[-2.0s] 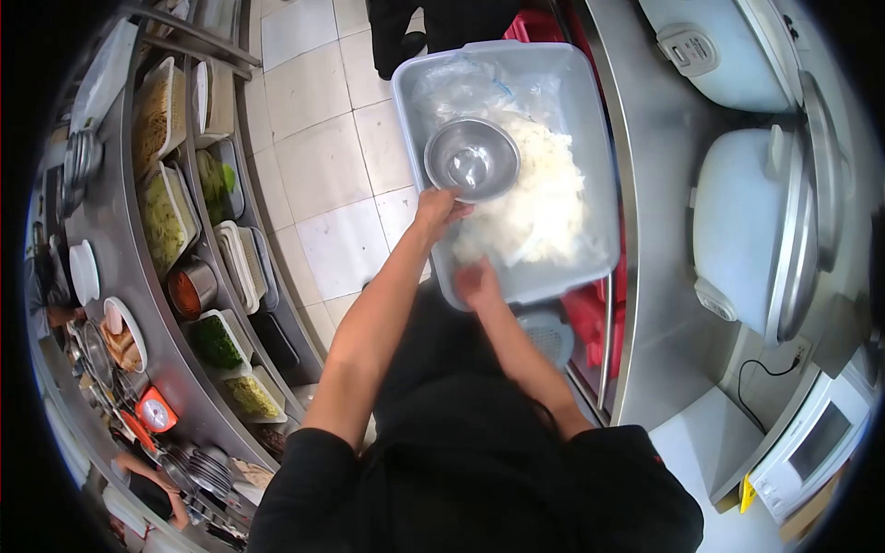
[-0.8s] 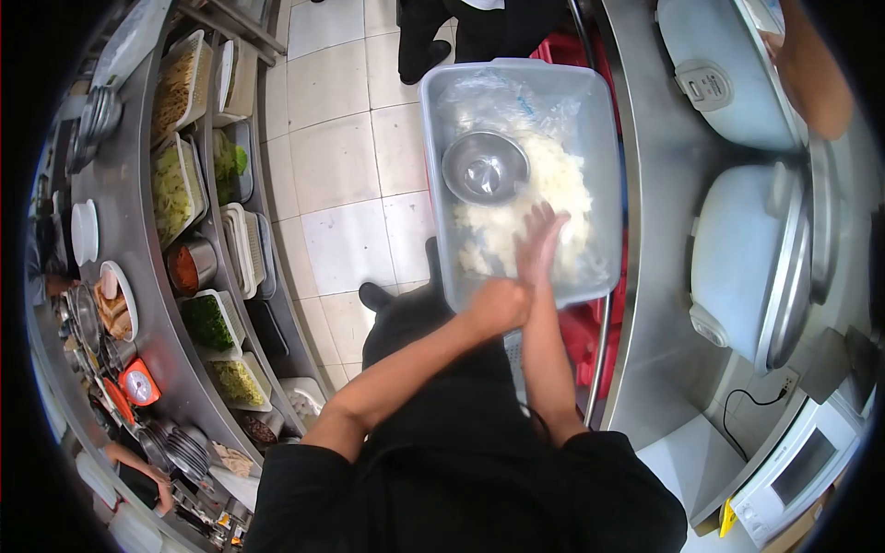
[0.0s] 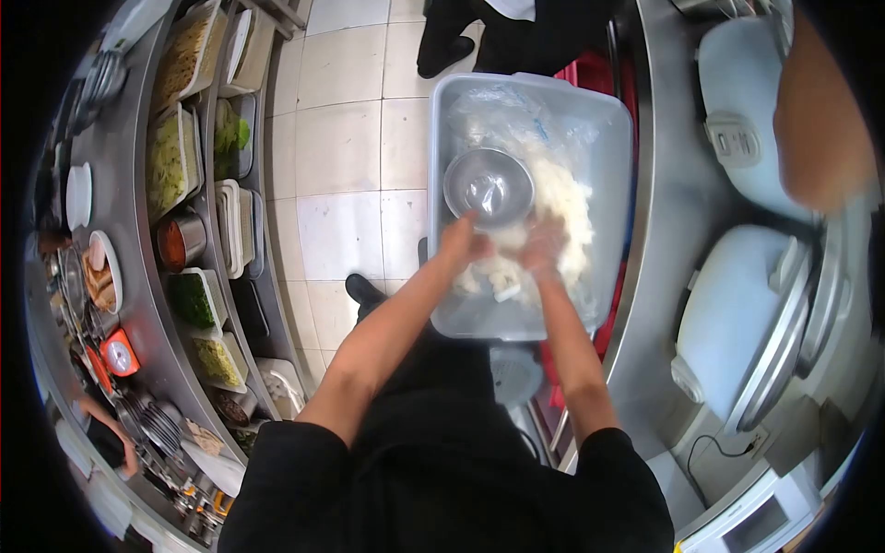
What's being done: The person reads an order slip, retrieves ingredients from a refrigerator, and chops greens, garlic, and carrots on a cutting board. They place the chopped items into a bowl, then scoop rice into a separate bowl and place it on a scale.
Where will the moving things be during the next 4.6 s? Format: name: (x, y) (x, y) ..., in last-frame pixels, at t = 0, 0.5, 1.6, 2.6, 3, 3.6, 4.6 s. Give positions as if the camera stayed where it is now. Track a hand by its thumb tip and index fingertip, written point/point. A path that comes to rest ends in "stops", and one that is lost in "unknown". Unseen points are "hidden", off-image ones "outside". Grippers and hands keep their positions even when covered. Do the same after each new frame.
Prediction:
steel bowl: (488, 189) (488, 195) (475, 256) (506, 249) (506, 280) (462, 295) (296, 392)
portion of white rice: hidden hidden (481, 246) (497, 251) (504, 281) (466, 296) (240, 470)
left hand: (474, 214)/(477, 224) (468, 225)/(449, 195) (440, 278)/(445, 242) (471, 268)/(472, 237) (469, 284)/(473, 252) (437, 307)/(444, 293) (318, 365)/(322, 336)
right hand: (505, 250)/(534, 210) (524, 224)/(530, 202) (520, 179)/(547, 163) (503, 260)/(527, 235) (538, 198)/(547, 190) (567, 223)/(579, 207) (317, 373)/(293, 327)

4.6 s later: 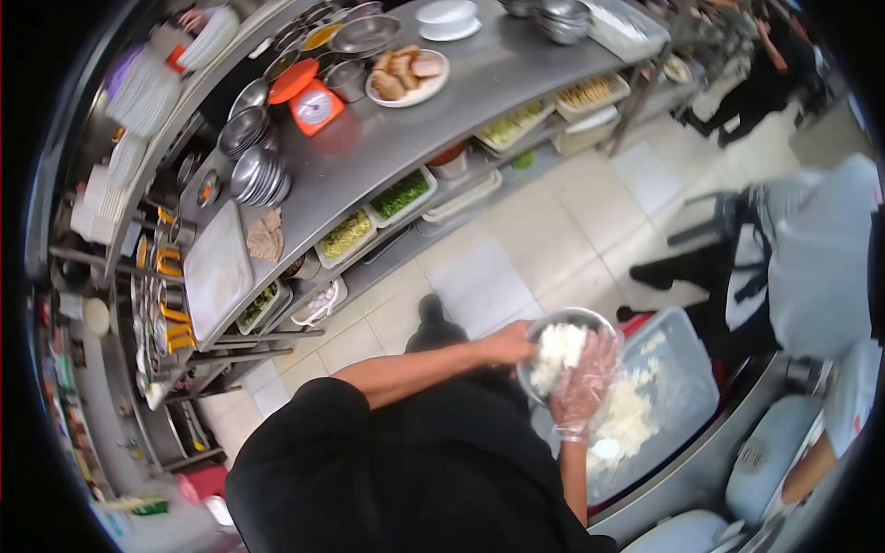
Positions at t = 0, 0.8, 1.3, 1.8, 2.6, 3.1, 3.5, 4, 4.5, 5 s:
steel bowl: (568, 357) (261, 76) (264, 72) (266, 72) (197, 176) (204, 161) (204, 161) hidden hidden hidden
portion of white rice: (559, 353) (290, 79) (288, 75) (291, 75) (217, 184) (206, 161) (195, 134) hidden hidden hidden
left hand: (536, 354)/(549, 344) (281, 104)/(292, 103) (275, 92)/(284, 94) (275, 92)/(277, 93) (218, 202)/(220, 202) (223, 192)/(227, 189) (301, 186)/(306, 182) (525, 239)/(509, 245) (594, 240)/(586, 235) outside
right hand: (565, 360)/(593, 330) (488, 193)/(485, 182) (520, 260)/(511, 257) (521, 262)/(515, 260) (496, 189)/(507, 202) (445, 178)/(454, 188) (379, 176)/(374, 186) (628, 345)/(612, 321) (630, 412)/(634, 408) (625, 310)/(641, 314)

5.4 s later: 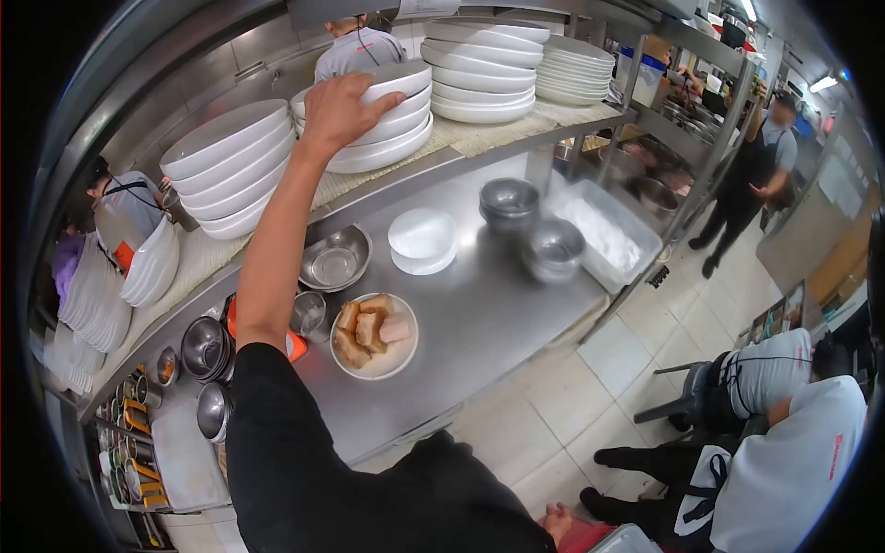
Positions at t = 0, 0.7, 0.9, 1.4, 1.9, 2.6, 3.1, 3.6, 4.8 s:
white oval dish: (387, 79) (250, 394) (248, 538) (149, 452) (172, 381) (171, 370) (179, 380) (179, 380) hidden
left hand: (402, 96)/(365, 95) (233, 467)/(145, 407) outside (154, 445)/(144, 453) (172, 360)/(164, 356) (180, 384)/(180, 396) (209, 407)/(200, 409) (397, 487)/(383, 486) (527, 242)/(521, 247)
right hand: (547, 507)/(558, 505) (542, 491)/(543, 495) (524, 501)/(525, 508) (486, 504)/(488, 510) (420, 503)/(423, 506) (435, 533)/(437, 536) (481, 524)/(479, 527) (494, 508)/(493, 519) (599, 436)/(599, 443)

